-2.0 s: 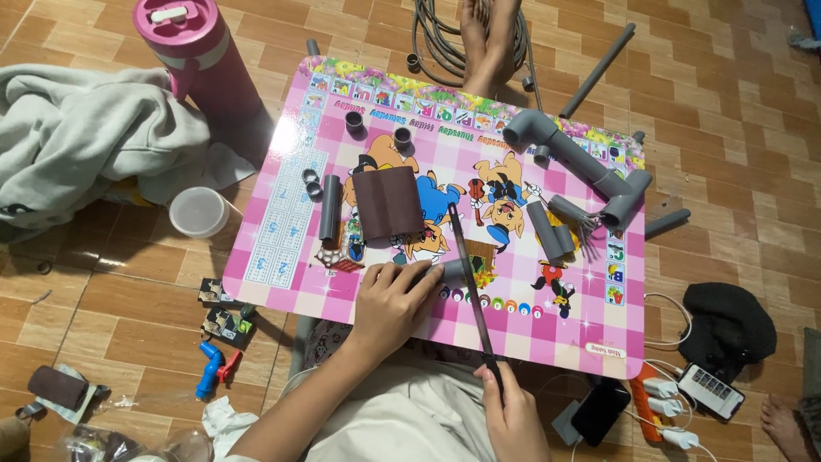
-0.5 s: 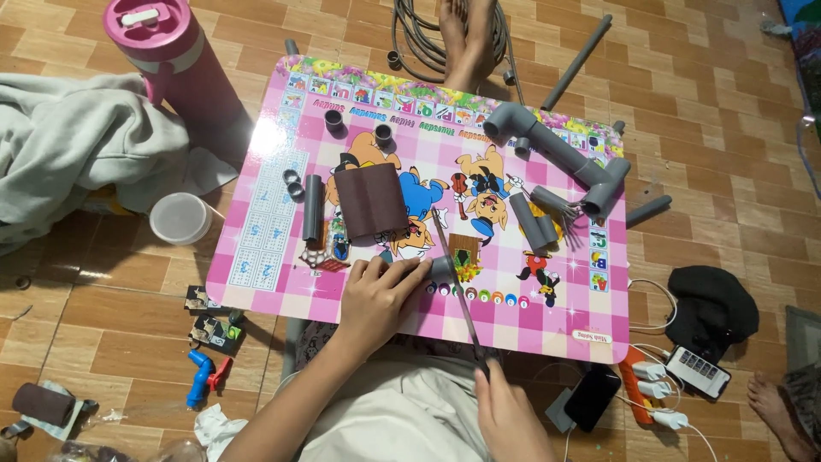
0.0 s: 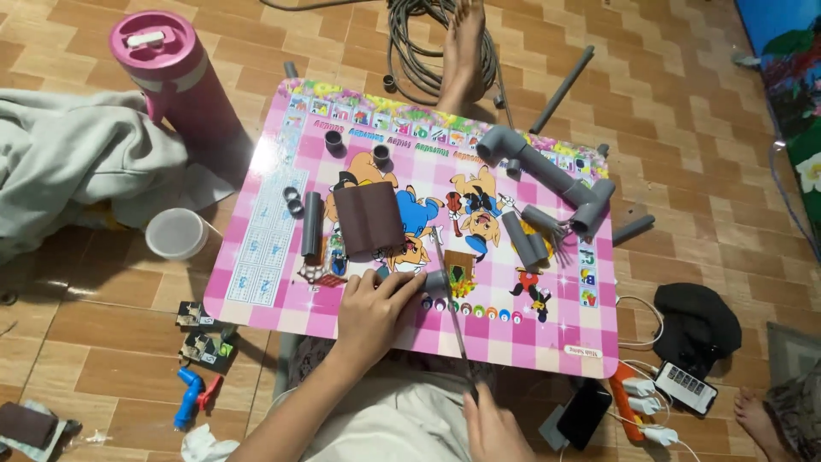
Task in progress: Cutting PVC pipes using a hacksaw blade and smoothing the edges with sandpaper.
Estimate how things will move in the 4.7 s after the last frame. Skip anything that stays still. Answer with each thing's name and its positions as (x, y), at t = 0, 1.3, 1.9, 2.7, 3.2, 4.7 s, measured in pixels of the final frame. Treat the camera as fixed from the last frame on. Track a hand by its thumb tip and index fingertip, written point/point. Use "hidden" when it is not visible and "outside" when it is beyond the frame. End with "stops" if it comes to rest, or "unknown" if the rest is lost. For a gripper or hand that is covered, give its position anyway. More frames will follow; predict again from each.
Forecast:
hacksaw blade with black handle: (457, 321) (439, 291) (445, 314) (453, 312) (457, 326) (454, 317)
right hand: (469, 403)/(472, 390) (446, 356)/(446, 356) (466, 396)/(468, 384) (468, 393)/(469, 385) (474, 408)/(470, 402) (471, 400)/(469, 391)

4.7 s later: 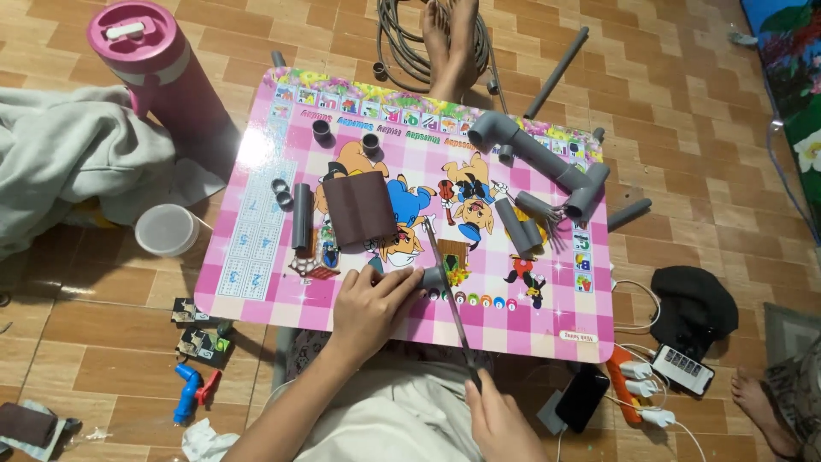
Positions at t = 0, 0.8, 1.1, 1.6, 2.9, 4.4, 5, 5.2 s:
hacksaw blade with black handle: (453, 305) (447, 289) (444, 284) (440, 274) (446, 273) (444, 264) (447, 268) (448, 285)
short gray PVC pipe: (425, 277) (424, 278) (423, 275) (420, 277) (431, 311) (428, 313) (428, 309) (428, 304)
left hand: (419, 288)/(416, 264) (417, 289)/(417, 269) (418, 287)/(416, 265) (413, 289)/(413, 267) (424, 321)/(424, 300) (421, 324)/(422, 303) (424, 320)/(423, 298) (425, 315)/(422, 293)
right hand: (470, 388)/(469, 379) (462, 371)/(463, 361) (456, 368)/(453, 368) (450, 359)/(448, 362) (447, 355)/(443, 382) (440, 346)/(438, 376) (440, 348)/(434, 375) (442, 367)/(436, 389)

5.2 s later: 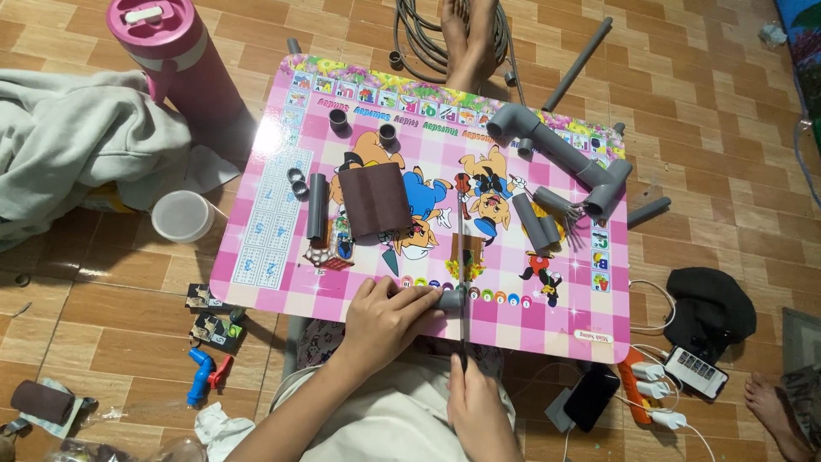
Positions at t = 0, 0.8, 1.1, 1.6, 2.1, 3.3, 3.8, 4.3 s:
hacksaw blade with black handle: (462, 281) (461, 270) (457, 246) (458, 270) (457, 279) (451, 269) (454, 260) (444, 289)
short gray PVC pipe: (443, 299) (443, 300) (443, 299) (441, 291) (440, 292) (438, 284) (433, 293) (423, 282)
left hand: (440, 311)/(437, 288) (437, 309)/(439, 289) (436, 309)/(439, 290) (434, 303)/(436, 281) (435, 303)/(434, 282) (428, 295)/(430, 273) (420, 299)/(423, 277) (414, 292)/(413, 273)
right hand: (454, 363)/(447, 384) (457, 354)/(451, 380) (453, 325)/(450, 352) (453, 351)/(449, 371) (455, 362)/(451, 382) (446, 350)/(445, 360) (447, 326)/(449, 341) (451, 364)/(452, 383)

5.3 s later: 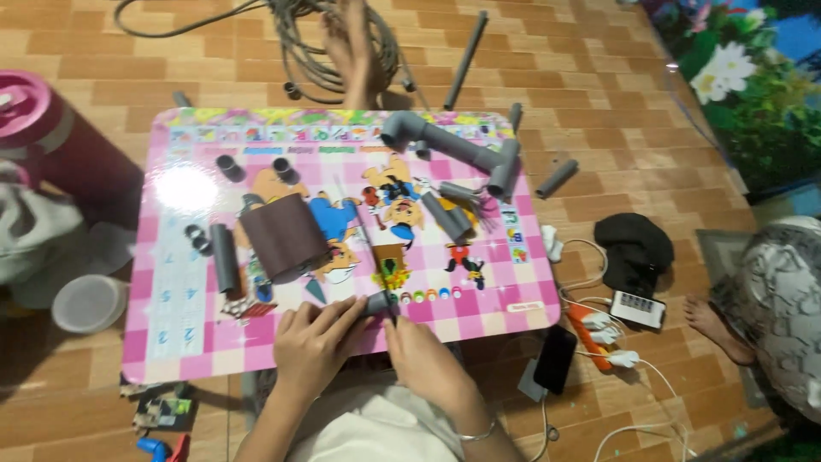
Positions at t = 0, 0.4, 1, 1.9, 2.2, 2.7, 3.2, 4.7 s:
hacksaw blade with black handle: (368, 254) (370, 251) (388, 278) (387, 269) (402, 303) (392, 276) (402, 301) (394, 276)
right hand: (384, 328)/(395, 355) (387, 328)/(394, 355) (404, 358)/(407, 385) (402, 352)/(407, 377) (416, 381)/(419, 409) (407, 357)/(412, 385) (419, 381)/(421, 408) (414, 362)/(419, 359)

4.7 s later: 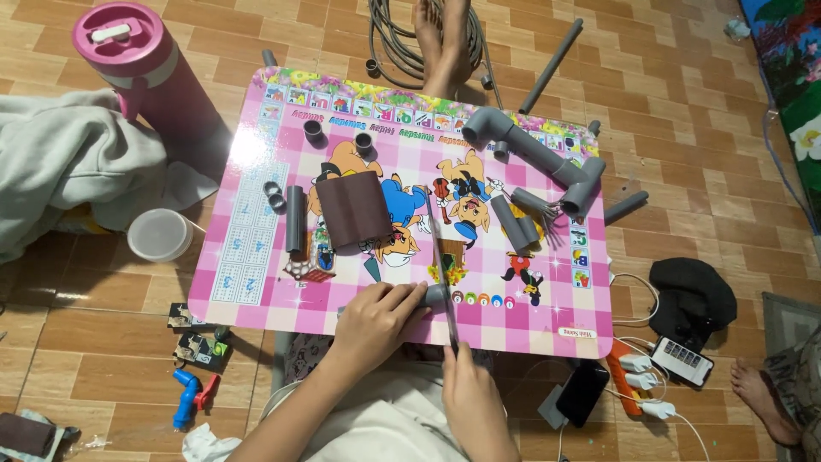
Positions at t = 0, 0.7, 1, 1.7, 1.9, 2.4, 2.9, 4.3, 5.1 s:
hacksaw blade with black handle: (443, 271) (443, 286) (434, 260) (437, 292) (439, 258) (434, 294) (440, 304) (442, 279) (446, 289)
right hand: (449, 360)/(453, 358) (448, 376)/(457, 369) (439, 350)/(442, 353) (443, 373)/(451, 369) (437, 342)/(440, 352) (447, 377)/(450, 376) (451, 385)/(455, 383) (451, 369)/(454, 372) (456, 375)/(463, 369)

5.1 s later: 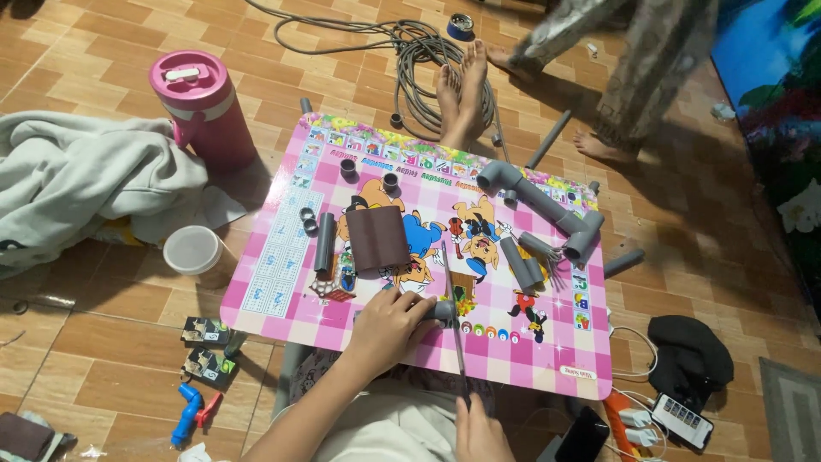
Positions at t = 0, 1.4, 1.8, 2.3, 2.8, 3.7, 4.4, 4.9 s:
hacksaw blade with black handle: (455, 321) (448, 291) (452, 303) (447, 295) (450, 312) (529, 273) (462, 318) (446, 319)
short gray PVC pipe: (436, 311) (434, 313) (434, 314) (433, 313) (435, 317) (436, 314) (419, 310) (416, 305)
left hand: (432, 321)/(431, 298) (422, 325)/(430, 301) (422, 326)/(430, 301) (421, 324)/(430, 301) (420, 325)/(433, 300) (419, 326)/(429, 301) (407, 321)/(413, 298) (411, 317)/(410, 294)
right hand: (462, 407)/(468, 402) (455, 370)/(453, 383) (456, 385)/(454, 393) (449, 375)/(448, 383) (458, 393)/(455, 403) (461, 345)/(437, 349) (476, 395)/(467, 389) (462, 396)/(459, 385)

